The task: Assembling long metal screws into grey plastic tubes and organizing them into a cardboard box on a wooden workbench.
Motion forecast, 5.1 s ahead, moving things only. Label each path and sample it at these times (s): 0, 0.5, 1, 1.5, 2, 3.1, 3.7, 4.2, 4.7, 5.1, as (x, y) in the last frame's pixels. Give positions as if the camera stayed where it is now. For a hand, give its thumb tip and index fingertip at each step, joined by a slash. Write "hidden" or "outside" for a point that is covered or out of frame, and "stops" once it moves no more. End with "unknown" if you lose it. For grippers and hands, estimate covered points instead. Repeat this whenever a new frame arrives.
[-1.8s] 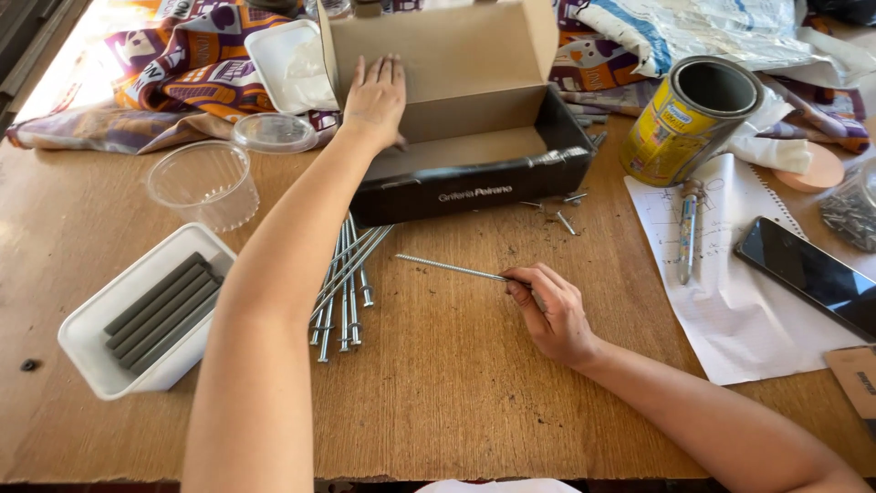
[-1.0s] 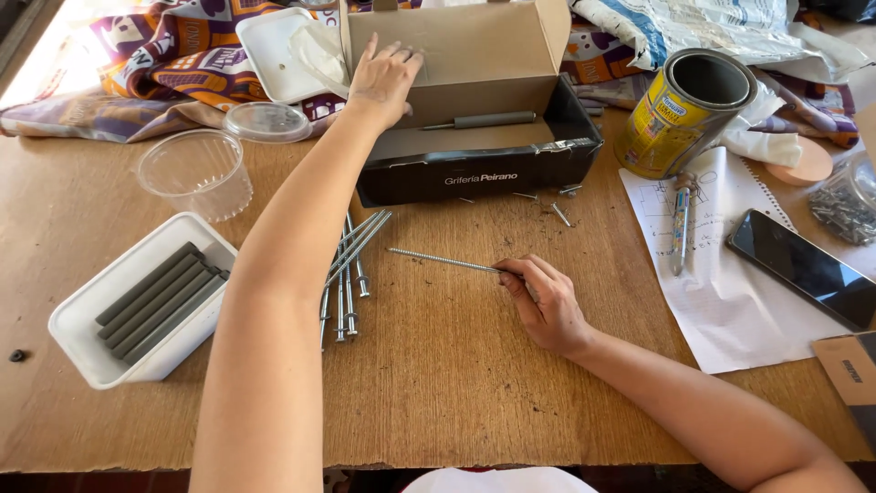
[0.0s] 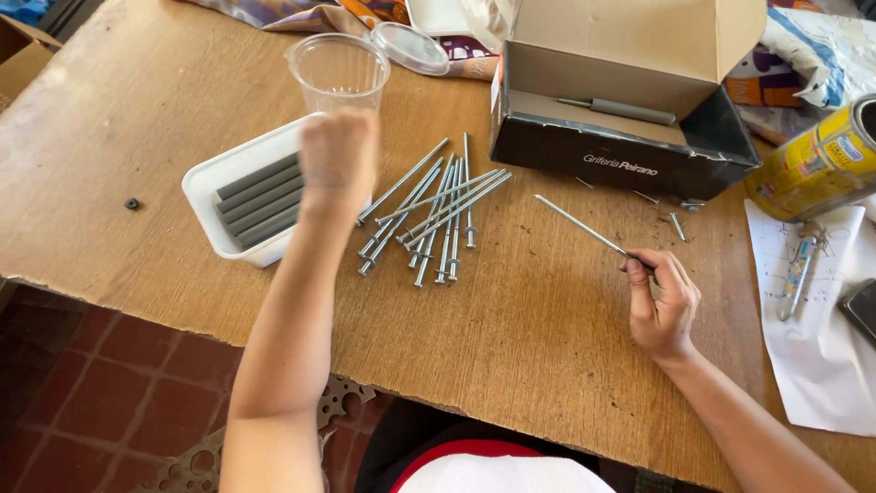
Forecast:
long metal screw: (591, 233) (591, 236) (605, 237) (611, 237) (631, 232) (788, 180) (603, 192) (674, 118) (628, 119) (641, 114)
grey plastic tube: hidden hidden hidden (293, 169) (278, 166) (619, 151) (627, 194) (679, 117) (640, 120) (656, 117)
long metal screw: hidden hidden hidden hidden hidden hidden hidden hidden (412, 168) (436, 116)
left hand: (375, 142)/(368, 143) (303, 160)/(298, 153) (310, 160)/(308, 168) (283, 172)/(285, 169) (281, 175)/(283, 175) (617, 156)/(618, 159) (595, 208)/(643, 170) (435, 146)/(432, 119) (414, 167)/(417, 164) (423, 147)/(424, 135)
right hand: (633, 257)/(624, 254) (629, 263)/(619, 259) (629, 264)/(619, 260) (630, 270)/(624, 258) (649, 266)/(643, 255) (726, 198)/(737, 181) (634, 217)/(656, 176) (705, 113)/(698, 102) (658, 130)/(658, 117) (688, 91)/(689, 73)

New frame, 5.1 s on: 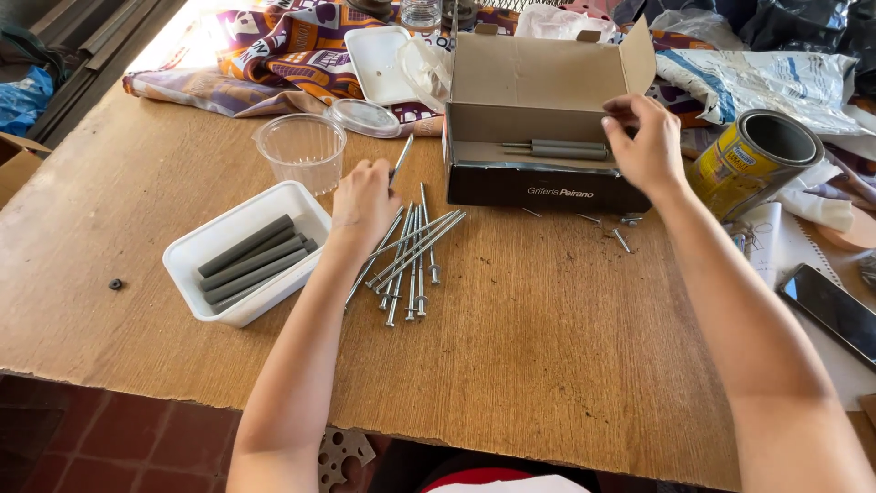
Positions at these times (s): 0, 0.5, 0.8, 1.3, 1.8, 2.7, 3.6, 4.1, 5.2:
long metal screw: (393, 171) (462, 215) (479, 229) (516, 200) (590, 157) (656, 196) (480, 224) (569, 122) (590, 211)
grey plastic tube: hidden hidden hidden (253, 238) (273, 218) (470, 147) (509, 219) (587, 123) (603, 214)
left hand: (385, 199)/(385, 189) (468, 231)/(462, 212) (399, 259)/(399, 224) (261, 266)/(238, 259) (285, 232)/(271, 207) (460, 165)/(457, 133) (521, 221)/(523, 213) (478, 206)/(480, 181) (458, 219)/(451, 198)
right hand: (605, 124)/(602, 110) (506, 256)/(501, 222) (541, 252)/(520, 243) (588, 229)/(571, 214) (654, 192)/(647, 174) (720, 202)/(711, 182) (529, 233)/(524, 210) (598, 140)/(593, 117) (564, 206)/(565, 173)

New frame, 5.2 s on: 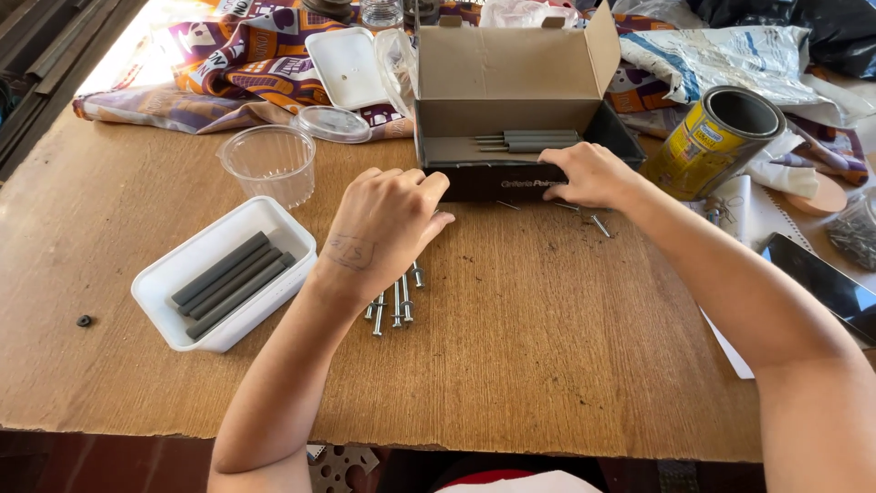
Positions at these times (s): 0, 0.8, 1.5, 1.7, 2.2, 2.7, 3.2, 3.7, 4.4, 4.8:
black cardboard box: (520, 120) (586, 234) (573, 191) stops
long metal screw: hidden hidden hidden (364, 247) (416, 179) (460, 198) (548, 136) (552, 135) (564, 127) (604, 195)
grey plastic tube: hidden hidden hidden hidden (227, 267) (227, 267) (227, 259) (224, 254) (230, 254) (344, 211)
left hand: (442, 220)/(433, 200) (437, 210)/(410, 195) (394, 232)/(392, 214) (365, 252)/(368, 249) (418, 231)/(413, 215) (434, 236)/(429, 216) (211, 291)/(212, 283) (232, 280)/(211, 280) (223, 263)/(218, 253) (335, 222)/(335, 190)
right hand: (546, 197)/(544, 163) (615, 336)/(623, 325) (582, 288)/(584, 266) (572, 285)/(569, 244) (502, 294)/(493, 254) (533, 251)/(515, 241) (580, 214)/(565, 202) (586, 207)/(572, 196) (593, 200)/(581, 189) (726, 173)/(697, 170)

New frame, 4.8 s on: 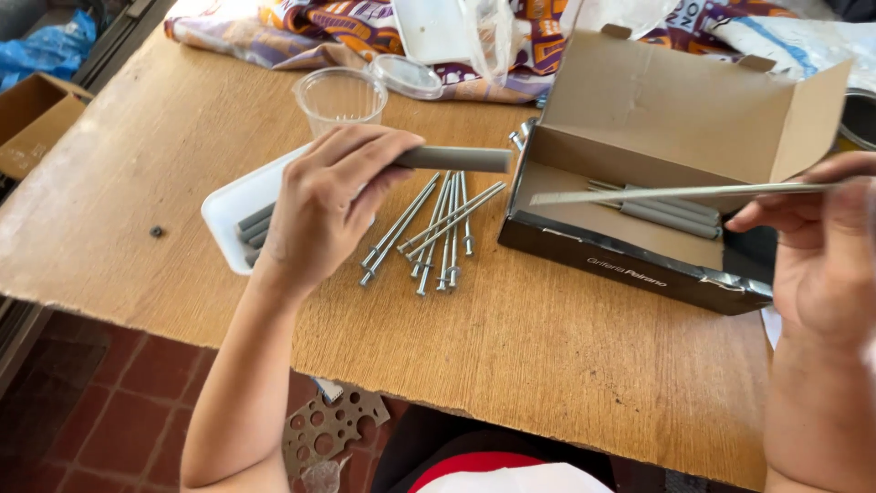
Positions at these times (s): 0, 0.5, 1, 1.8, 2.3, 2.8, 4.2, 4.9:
long metal screw: (691, 192) (801, 201) (842, 203) (658, 193) (641, 186) (643, 186) (665, 194) (669, 199)
grey plastic tube: (431, 157) (643, 133) (683, 149) (695, 185) (674, 181) (668, 191) (680, 198) (688, 204)
long metal screw: hidden hidden hidden hidden hidden hidden (449, 149) (572, 184)
left hand: (409, 173)/(416, 139) (566, 143)/(588, 107) (608, 166)/(630, 129) (638, 199)/(652, 183) (611, 201)/(614, 172) (550, 191)/(555, 140) (450, 165)/(432, 161) (561, 206)/(563, 195)
right hand: (853, 186)/(813, 179) outside outside (758, 195)/(781, 189) (694, 200)/(711, 168) (683, 206)/(668, 181) (688, 200)/(708, 189) (653, 261)/(638, 236)

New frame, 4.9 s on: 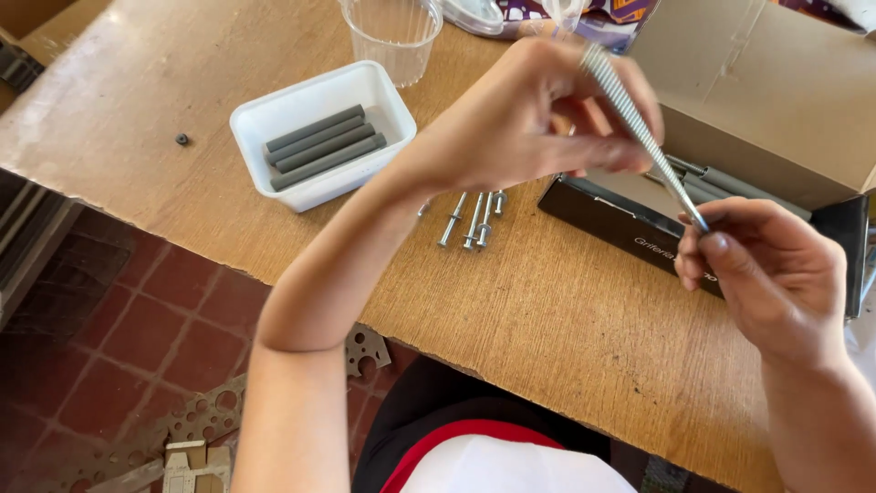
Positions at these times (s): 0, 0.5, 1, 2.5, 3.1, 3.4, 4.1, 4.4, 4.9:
long metal screw: (646, 140) (718, 167) (768, 149) outside (682, 158) (682, 176) (748, 175) (738, 170) (748, 169)
grey plastic tube: (315, 127) (315, 127) (322, 123) (762, 105) (766, 164) (752, 183) (766, 183) (755, 178) (768, 177)
long metal screw: hidden hidden hidden hidden hidden hidden hidden (458, 126) (476, 47)
left hand: (635, 160)/(642, 146) (303, 118)/(306, 111) (328, 132)/(316, 127) (718, 127)/(761, 87) (736, 164)/(801, 139) (730, 171)/(804, 144) (532, 67)/(518, 46) (470, 87)/(482, 86) (500, 39)/(489, 38)
right hand: (715, 245)/(702, 214) (870, 174)/(832, 175) outside outside (784, 213)/(808, 160) (766, 200)/(758, 185) (789, 206)/(793, 183) (787, 199)/(788, 184) (725, 172)/(738, 149)

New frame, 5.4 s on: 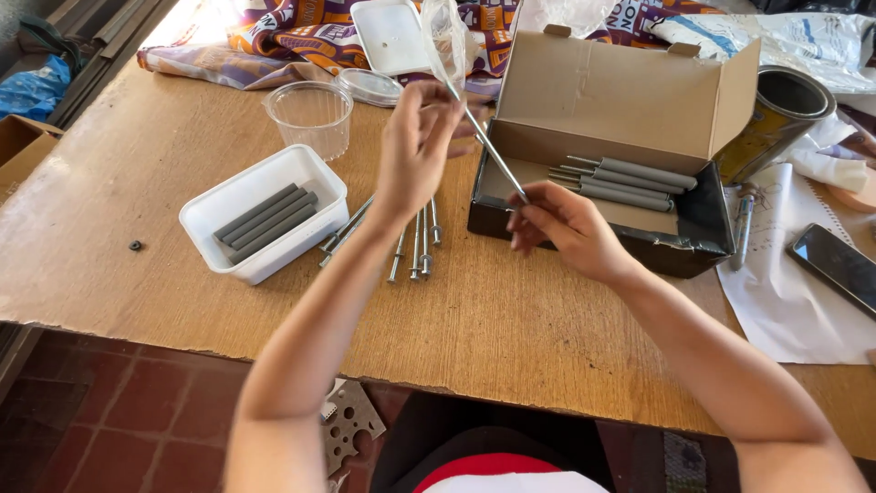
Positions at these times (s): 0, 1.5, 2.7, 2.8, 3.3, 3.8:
long metal screw: (486, 144) (617, 149) (592, 168) (607, 161) (592, 168) (623, 154)
grey plastic tube: (256, 211) (270, 185) (267, 185) (269, 182) (259, 170) (469, 130)
left hand: (456, 111)/(452, 106) (292, 199)/(264, 196) (291, 186)/(262, 191) (284, 184)/(261, 187) (267, 174)/(260, 165) (448, 135)/(478, 122)
right hand: (529, 211)/(511, 207) (626, 214)/(616, 196) (617, 229)/(608, 213) (623, 225)/(613, 208) (620, 230)/(612, 213) (705, 168)/(680, 170)

